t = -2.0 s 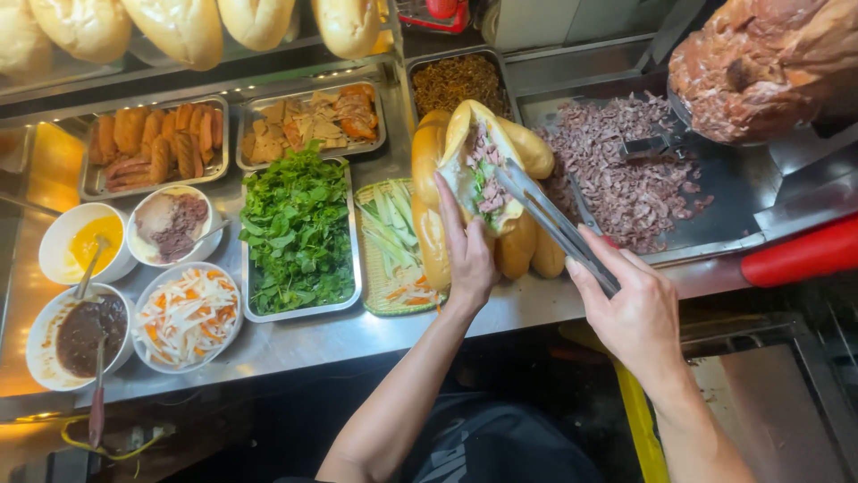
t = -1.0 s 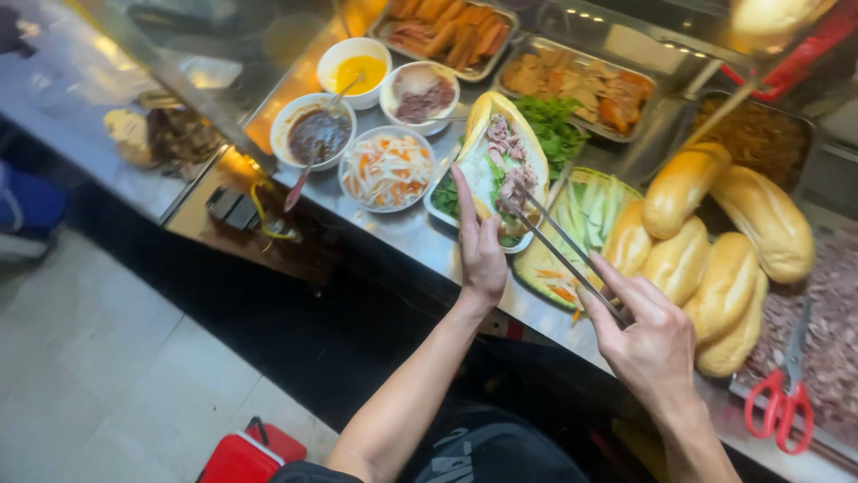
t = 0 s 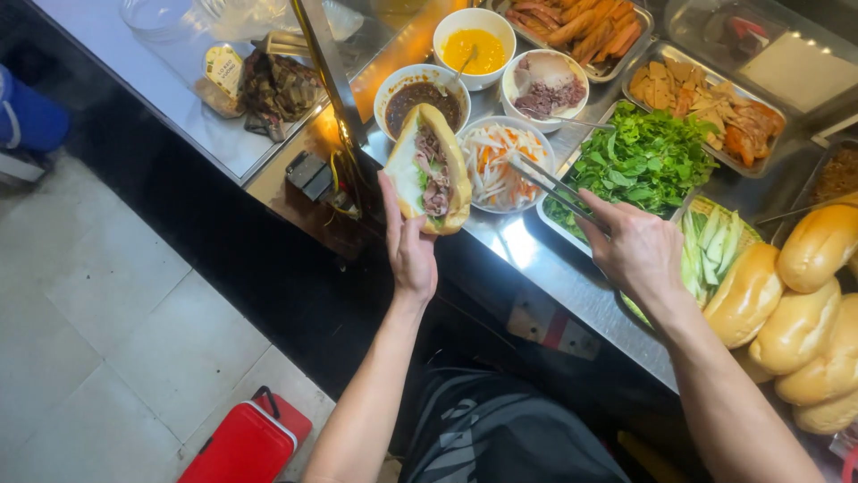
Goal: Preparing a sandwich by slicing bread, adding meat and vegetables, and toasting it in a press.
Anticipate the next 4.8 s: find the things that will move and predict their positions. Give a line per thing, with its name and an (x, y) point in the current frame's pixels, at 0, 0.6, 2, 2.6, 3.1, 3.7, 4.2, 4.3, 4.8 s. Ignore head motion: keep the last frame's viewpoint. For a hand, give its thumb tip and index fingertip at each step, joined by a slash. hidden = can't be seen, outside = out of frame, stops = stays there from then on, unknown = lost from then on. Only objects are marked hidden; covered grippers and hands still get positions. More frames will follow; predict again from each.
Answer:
filled baguette sandwich: (428, 169) (488, 140) (448, 152) (476, 145) (462, 139) (346, 147) (330, 165) (331, 163) (352, 158)
metal tongs: (560, 195) (562, 161) (571, 195) (553, 203) (630, 167) (628, 217) stops
sauce ladle with reddish handle: (414, 155) (414, 155) (414, 155) (414, 155) (414, 155) (414, 155) (431, 128) (456, 112) (463, 105)
left hand: (418, 218)/(384, 173) (471, 189)/(446, 136) (442, 197)/(410, 153) (473, 192)/(438, 143) (456, 189)/(419, 140) (343, 203)/(304, 154) (324, 215)/(290, 169) (324, 213)/(293, 167) (341, 205)/(316, 159)
right hand: (578, 223)/(581, 192) (573, 195)/(588, 166) (587, 220)/(592, 192) (576, 230)/(587, 199) (624, 215)/(647, 189) (532, 204)/(539, 180) (416, 142)/(418, 128) (430, 118)/(437, 116) (461, 106)/(465, 96)

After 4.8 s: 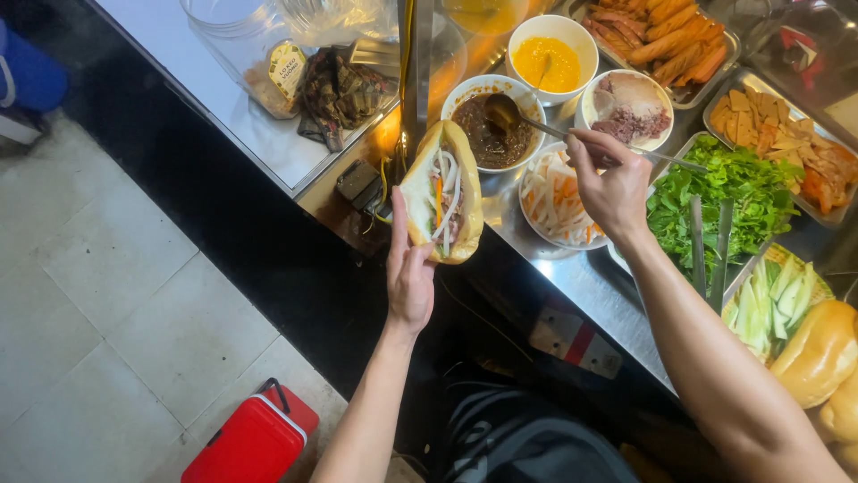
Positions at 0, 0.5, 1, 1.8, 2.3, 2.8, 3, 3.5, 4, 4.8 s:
filled baguette sandwich: (442, 192) (460, 180) (486, 132) (500, 161) (459, 191) (645, 201) (817, 300) outside outside outside
sauce ladle with reddish handle: (552, 131) (599, 118) (620, 172) (636, 147) (530, 166) (518, 175) stops
left hand: (428, 245)/(399, 187) (445, 225)/(420, 172) (475, 178)/(444, 123) (483, 212)/(455, 144) (445, 244)/(417, 180) (604, 257)/(596, 186) (787, 365)/(770, 280) outside outside outside
right hand: (570, 143)/(571, 131) (644, 123)/(632, 121) (688, 183)/(674, 179) (724, 180)/(705, 168) (541, 193)/(550, 174) (685, 255)/(668, 209) (738, 358)/(857, 310) outside outside outside

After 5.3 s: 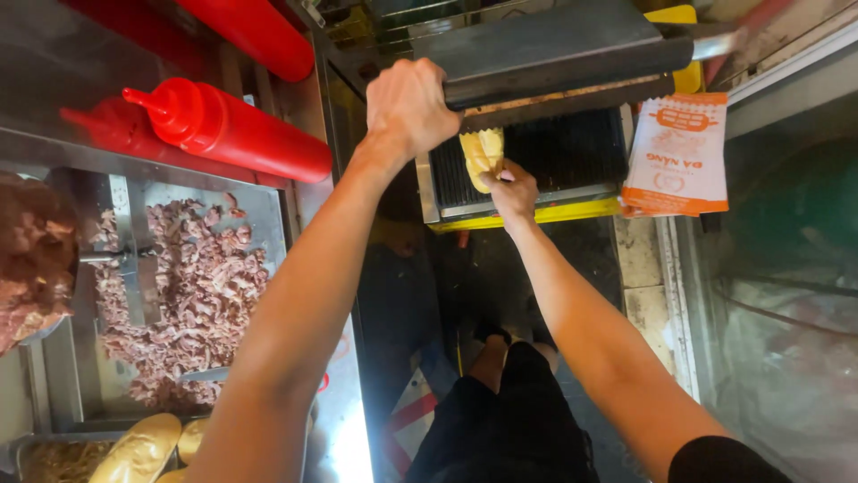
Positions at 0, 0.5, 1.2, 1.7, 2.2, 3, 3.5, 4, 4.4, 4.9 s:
steel sandwich press with hinged lid: (536, 54) (525, 108) (449, 259) (449, 259) (449, 259) (449, 259) (449, 259) hidden hidden hidden
left hand: (457, 113)/(437, 104) (467, 230)/(460, 215) (482, 243)/(468, 228) outside/(214, 475) outside outside outside outside outside outside
right hand: (484, 178)/(492, 164) (497, 191)/(501, 196) (466, 212)/(461, 216) (468, 150)/(473, 109) (399, 168)/(397, 149) outside outside outside outside outside

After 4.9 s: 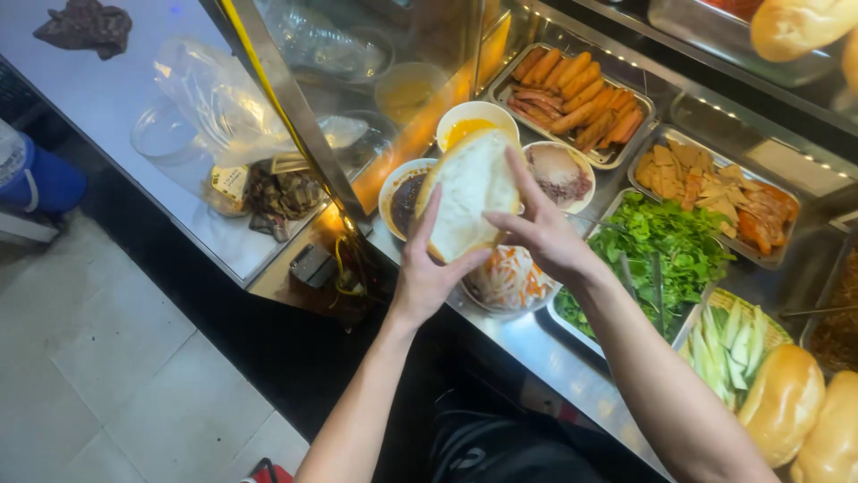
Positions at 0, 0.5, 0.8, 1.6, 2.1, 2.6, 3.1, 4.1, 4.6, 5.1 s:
split baguette roll: (471, 195) (397, 195) (397, 188) (401, 187) (433, 158) (451, 162) (425, 154) (455, 160) (461, 158) (463, 166)
small metal butter spoon: (475, 149) (480, 137) (475, 133) (477, 139) (473, 208) (483, 152) (498, 129) hidden hidden hidden
long metal pâté spoon: (596, 220) (596, 220) (596, 220) (596, 220) (596, 220) (596, 220) (596, 220) (559, 200) (554, 206) (562, 208)
left hand: (488, 257)/(439, 183) (411, 241)/(362, 178) (411, 239)/(361, 173) (419, 229)/(370, 166) (444, 211)/(404, 128) (454, 220)/(421, 140) (436, 212)/(402, 130) (466, 209)/(429, 139) (471, 210)/(436, 137) (473, 214)/(440, 142)
right hand: (502, 225)/(526, 147) (465, 145)/(471, 133) (484, 127)/(487, 124) (518, 137)/(505, 138) (498, 226)/(485, 211) (505, 185)/(494, 168) (512, 147)/(508, 137) (556, 202)/(555, 194) (558, 210)/(552, 205) (581, 210)/(571, 210)

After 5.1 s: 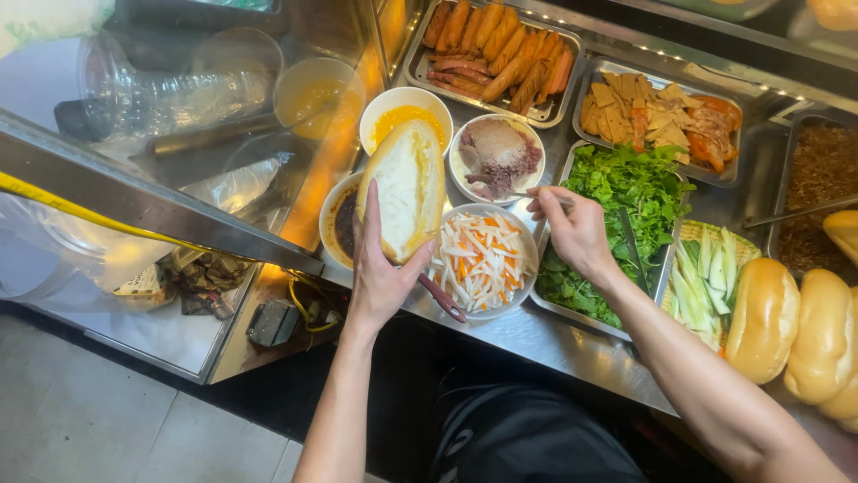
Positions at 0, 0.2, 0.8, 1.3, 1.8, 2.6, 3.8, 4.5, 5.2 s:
split baguette roll: (404, 190) (405, 194) (409, 196) (427, 196) (440, 158) (432, 157) (471, 180) outside outside
long metal pâté spoon: (520, 195) (529, 191) (529, 185) (551, 176) (504, 252) (486, 237) (536, 198) stops
left hand: (431, 245)/(369, 179) (432, 247)/(372, 178) (436, 249)/(379, 180) (449, 249)/(396, 174) (452, 237)/(409, 140) (446, 233)/(396, 139) (483, 257)/(434, 163) outside outside
right hand: (541, 195)/(530, 195) (556, 192)/(542, 190) (547, 181)/(539, 178) (590, 167)/(571, 171) (535, 279)/(519, 264) (512, 280)/(498, 263) (546, 205)/(554, 165) outside outside

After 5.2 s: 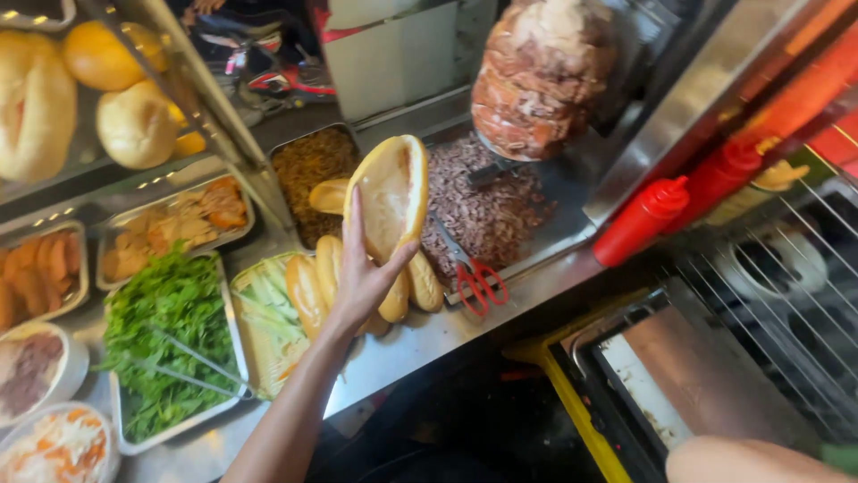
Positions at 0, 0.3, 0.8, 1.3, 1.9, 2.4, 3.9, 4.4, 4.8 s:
metal tongs: (194, 369) (194, 369) (194, 369) (181, 354) (196, 401) (199, 354) (217, 379) (169, 360) (163, 356)
split baguette roll: (389, 199) (368, 213) (207, 286) outside outside (21, 471) (28, 474) (69, 415) (60, 412)
left hand: (416, 246)/(353, 185) (393, 261)/(336, 205) (243, 325)/(169, 296) outside outside (94, 463)/outside (101, 462)/outside (141, 398)/(23, 452) (138, 401)/(17, 458)
right hand: (706, 279)/(656, 284) (567, 260)/(554, 263) (363, 296)/(365, 286) (201, 395)/(193, 349) (204, 411)/(190, 389) (205, 372)/(190, 352) (224, 387)/(211, 373) (162, 389)/(156, 355) (168, 391)/(153, 353)

